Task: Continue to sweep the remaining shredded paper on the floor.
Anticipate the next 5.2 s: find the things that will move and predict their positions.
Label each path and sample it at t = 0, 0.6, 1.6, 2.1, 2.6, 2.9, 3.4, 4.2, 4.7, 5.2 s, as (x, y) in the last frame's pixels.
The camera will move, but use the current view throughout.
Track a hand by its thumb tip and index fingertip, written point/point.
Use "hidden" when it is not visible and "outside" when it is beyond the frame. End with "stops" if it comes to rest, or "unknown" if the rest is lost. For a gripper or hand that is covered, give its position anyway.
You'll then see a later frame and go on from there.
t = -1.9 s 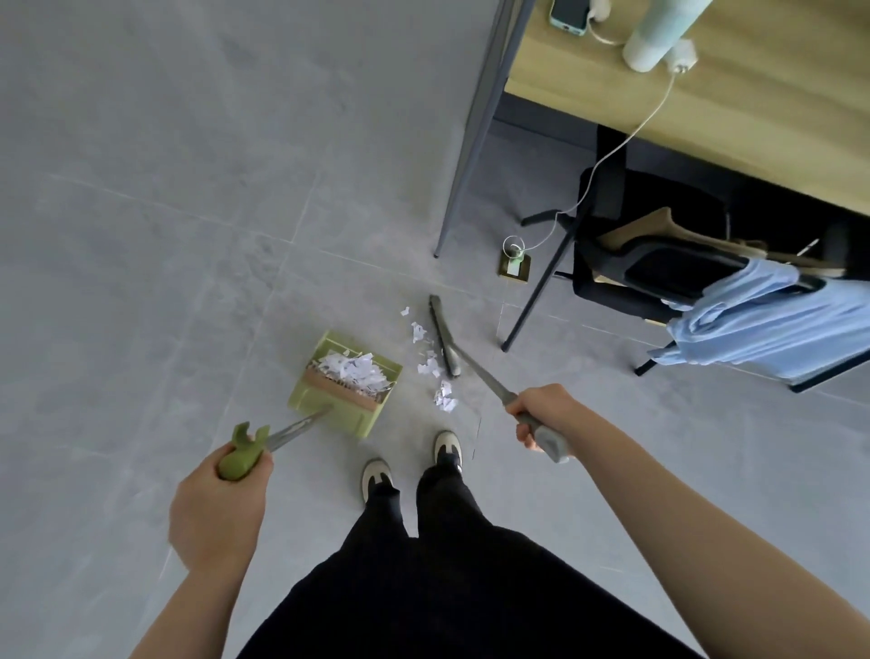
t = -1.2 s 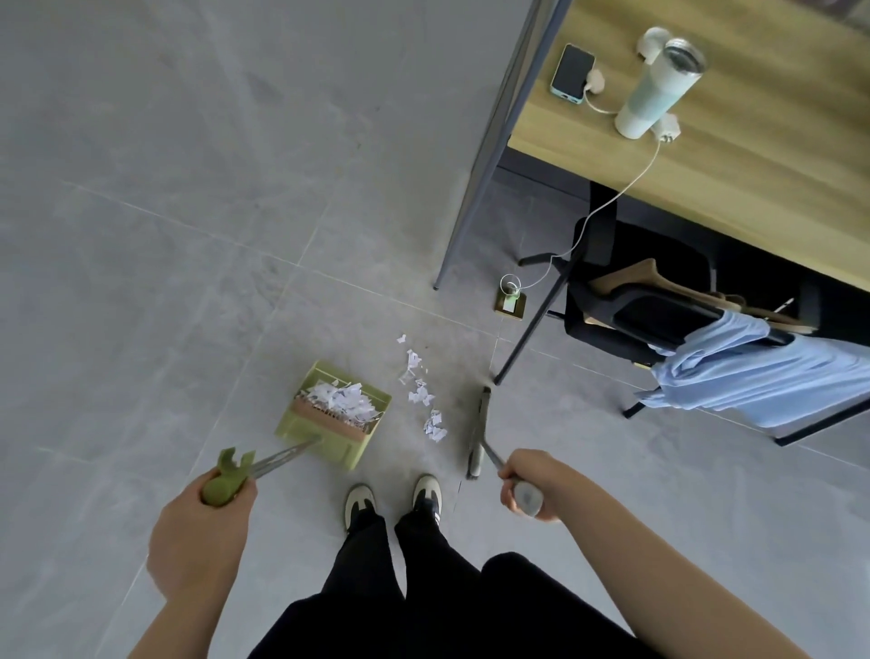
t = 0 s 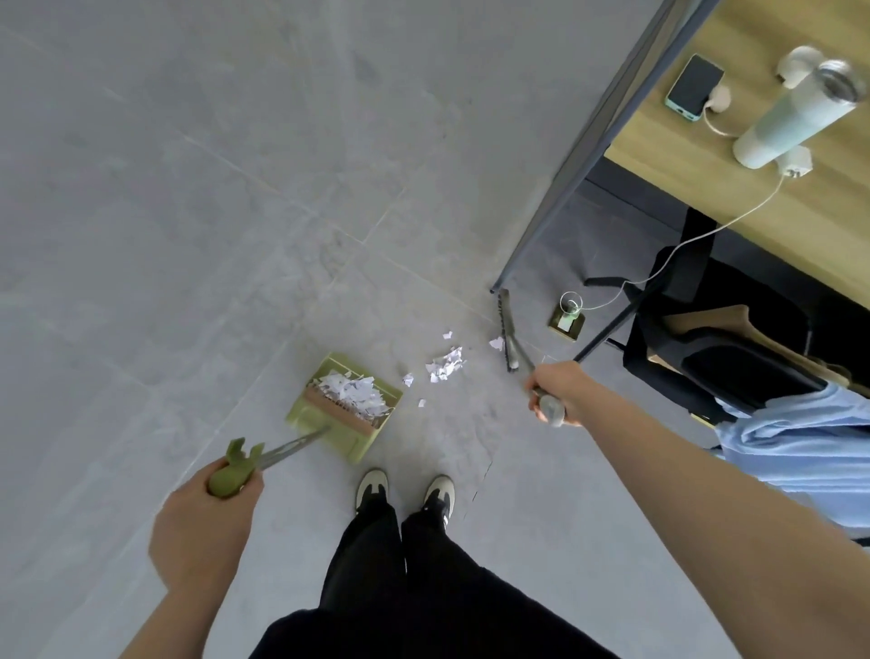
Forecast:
green long-handled dustpan: (339, 417) (357, 468) (306, 538) (321, 504) (312, 509) (306, 522) (299, 534) (299, 538) (275, 538) (269, 541)
gray broom: (522, 356) (483, 414) (484, 478) (430, 487) (368, 533) (392, 525) (428, 509) (363, 552) (397, 523) (378, 529)
white shredded paper: (353, 394) (371, 442) (325, 516) (343, 482) (329, 494) (325, 499) (319, 509) (317, 516) (297, 513) (291, 516)
left hand: (257, 465)/(255, 480) (278, 526)/(279, 530) (227, 577)/(225, 594) (257, 525)/(256, 538) (261, 521)/(259, 533) (250, 537)/(245, 557) (225, 557)/(225, 560) (237, 547)/(235, 564) (202, 551)/(202, 555) (192, 554)/(189, 566)
right hand: (535, 393)/(535, 385) (516, 463)/(514, 456) (511, 533)/(511, 530) (464, 567)/(461, 555) (414, 619)/(410, 607) (440, 602)/(442, 587) (467, 582)/(467, 573) (401, 635)/(393, 628) (444, 603)/(436, 592) (412, 604)/(400, 590)

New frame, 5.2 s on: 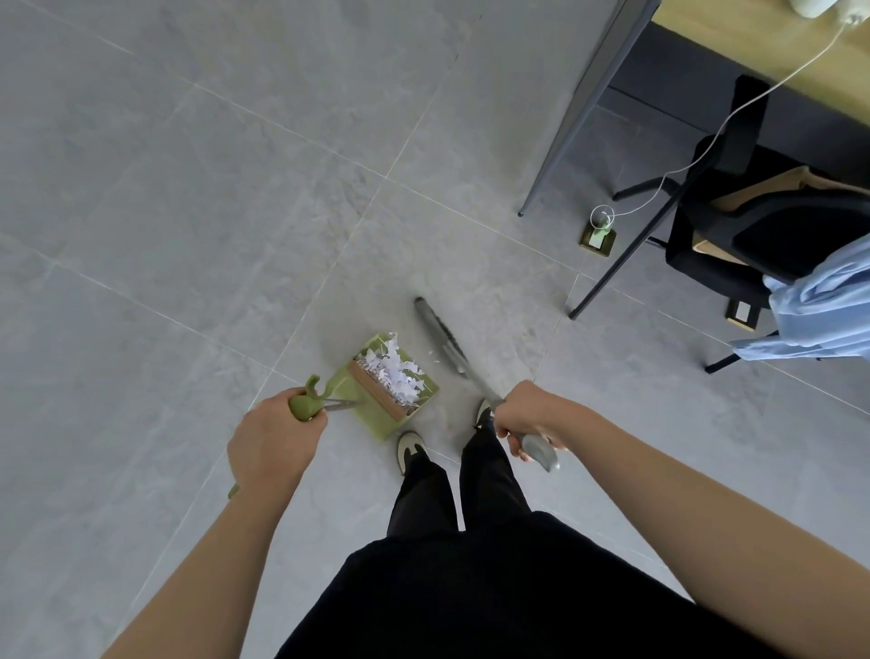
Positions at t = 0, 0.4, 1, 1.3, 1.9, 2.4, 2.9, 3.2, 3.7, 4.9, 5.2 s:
green long-handled dustpan: (378, 394) (372, 387) (359, 308) (374, 246) (390, 32) outside outside outside outside outside outside
gray broom: (474, 378) (429, 400) (436, 303) (448, 231) (455, 4) outside outside outside outside outside outside
white shredded paper: (394, 372) (383, 372) (372, 290) (386, 229) (400, 13) outside outside outside outside outside outside
left hand: (315, 405)/(314, 414) (324, 398)/(324, 408) (313, 318)/(315, 327) (325, 247)/(328, 253) (338, 26)/(340, 25) outside outside outside outside outside outside
right hand: (515, 434)/(502, 425) (479, 457)/(470, 447) (491, 344)/(481, 341) (499, 261)/(494, 257) (499, 29)/(502, 18) outside outside outside outside outside outside

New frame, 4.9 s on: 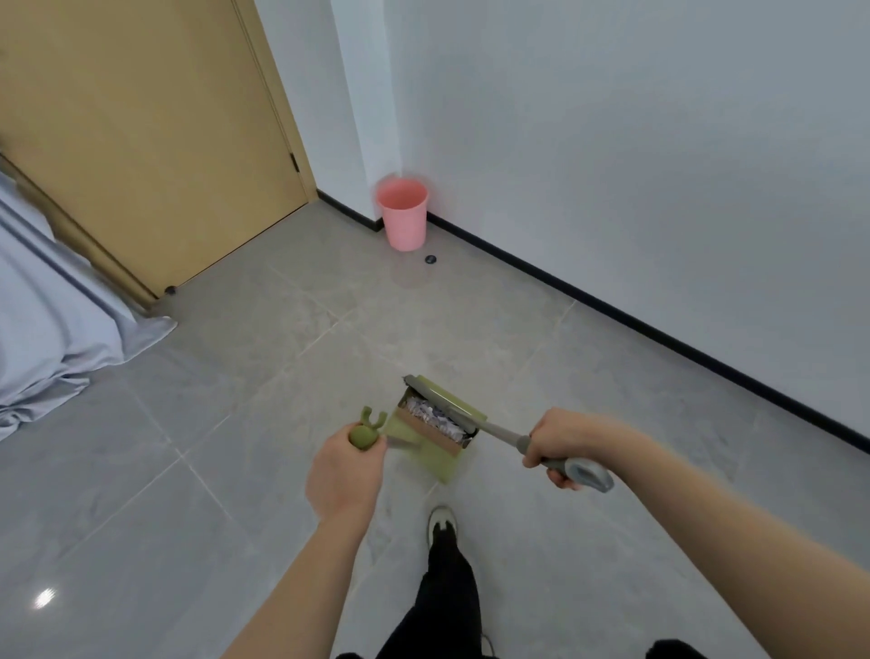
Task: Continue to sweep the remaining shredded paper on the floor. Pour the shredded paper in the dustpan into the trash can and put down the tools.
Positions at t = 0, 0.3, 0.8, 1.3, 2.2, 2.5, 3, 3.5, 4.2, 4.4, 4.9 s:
green long-handled dustpan: (428, 436) (430, 312) (428, 177) (429, 70) (425, 44) (433, 43) (436, 41) (431, 42) (426, 48) stops
gray broom: (491, 428) (482, 304) (474, 168) (476, 62) (471, 47) (480, 49) (486, 54) (481, 57) stops
white shredded paper: (436, 419) (435, 300) (433, 168) (433, 61) (430, 40) (438, 39) (443, 39) (439, 41) (438, 48) (437, 48) (438, 57)
left hand: (377, 434)/(376, 447) (388, 309)/(386, 313) (393, 175)/(388, 178) (400, 64)/(391, 70) (406, 40)/(401, 44) (419, 39)/(415, 45) (431, 41)/(427, 44) (436, 69)/(436, 58) (445, 73)/(441, 64) (443, 65)/(438, 62) (437, 84)/(438, 74)
right hand: (534, 464)/(539, 463) (516, 323)/(519, 328) (501, 178)/(501, 185) (507, 73)/(503, 82) (499, 53)/(495, 62) (506, 56)/(503, 65) (510, 61)/(508, 70) (503, 64)/(500, 71) stops

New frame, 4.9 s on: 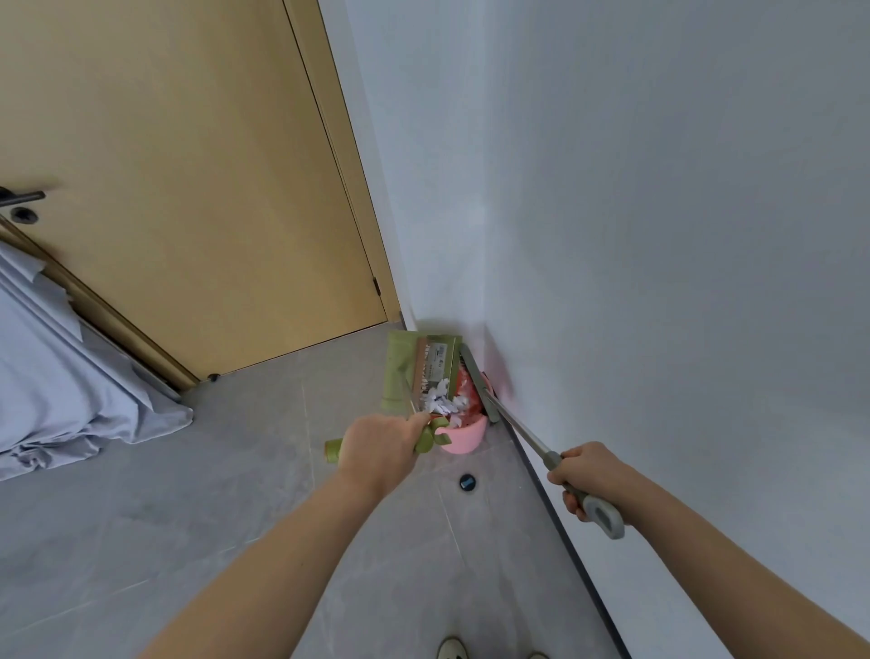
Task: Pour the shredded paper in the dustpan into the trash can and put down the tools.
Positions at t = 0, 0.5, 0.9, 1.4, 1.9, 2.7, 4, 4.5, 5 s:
green long-handled dustpan: (419, 374) (416, 373) (422, 372) (424, 376) (430, 377) (442, 374) stops
white shredded paper: (440, 390) (434, 378) (441, 382) (443, 385) (445, 380) (457, 395) (445, 408) (456, 414) (456, 414)
left hand: (409, 450)/(414, 436) (392, 456)/(402, 443) (398, 472)/(411, 454) (407, 504)/(424, 474) (391, 492)/(421, 456) (438, 480)/(444, 471) (430, 469)/(433, 466) (426, 458)/(435, 452) (427, 459)/(434, 459)

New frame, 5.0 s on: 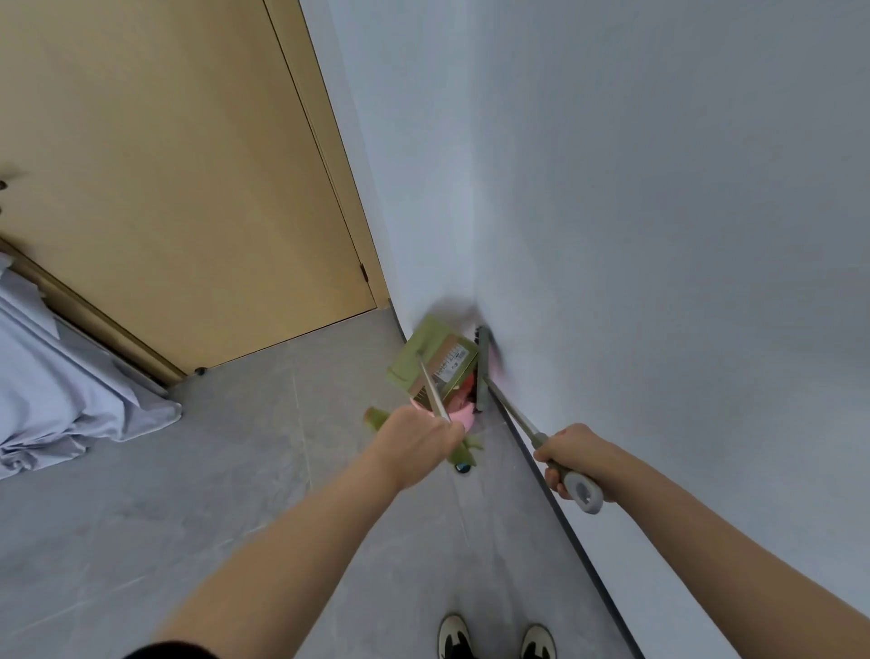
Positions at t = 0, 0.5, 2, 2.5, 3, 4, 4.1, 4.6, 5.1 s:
green long-handled dustpan: (432, 363) (427, 361) (512, 502) (470, 427) (470, 388) (456, 363) (455, 363) (453, 366) (443, 366)
gray broom: (517, 414) (515, 411) (601, 480) (536, 403) (502, 343) (491, 324) (490, 325) (485, 345) (462, 351)
left hand: (424, 444)/(432, 444) (393, 436)/(406, 430) (479, 448)/(474, 446) (460, 403)/(457, 409) (475, 374)/(467, 375) (490, 365)/(477, 369) (490, 365)/(478, 370) (485, 375)/(475, 378) (458, 379)/(456, 378)
right hand: (544, 461)/(542, 459) (545, 454)/(542, 452) (627, 468)/(624, 470) (555, 393)/(554, 402) (517, 331)/(516, 340) (489, 321)/(488, 327) (487, 323)/(487, 328) (483, 343)/(482, 350) (459, 351)/(456, 355)

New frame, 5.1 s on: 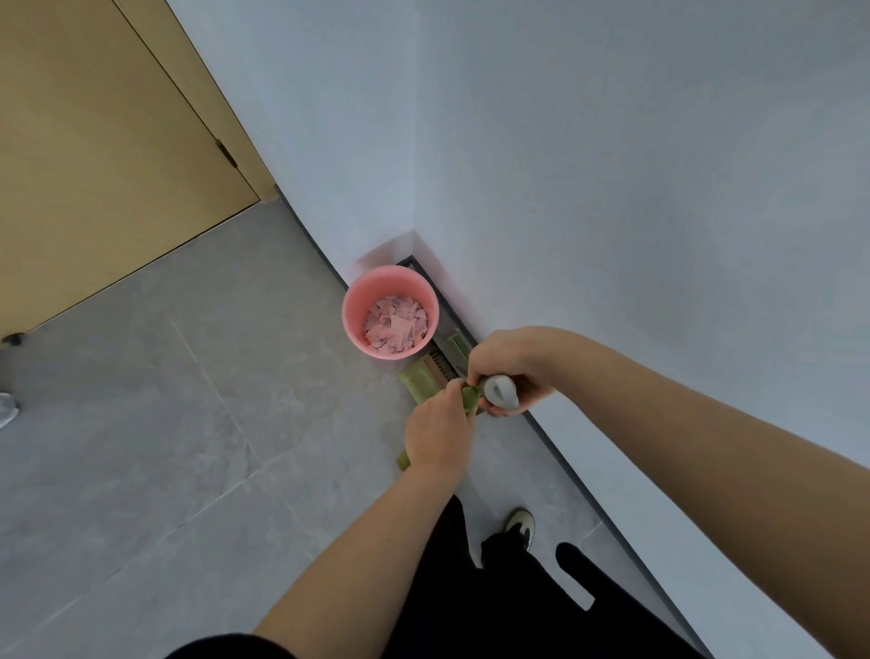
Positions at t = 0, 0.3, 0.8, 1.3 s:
green long-handled dustpan: (438, 375) (436, 376) (437, 374) (449, 396)
gray broom: (489, 385) (483, 375) (479, 366) (476, 379)
right hand: (484, 383)/(482, 394) (468, 373)/(476, 386) (462, 360)/(472, 377) (475, 378)/(475, 390)

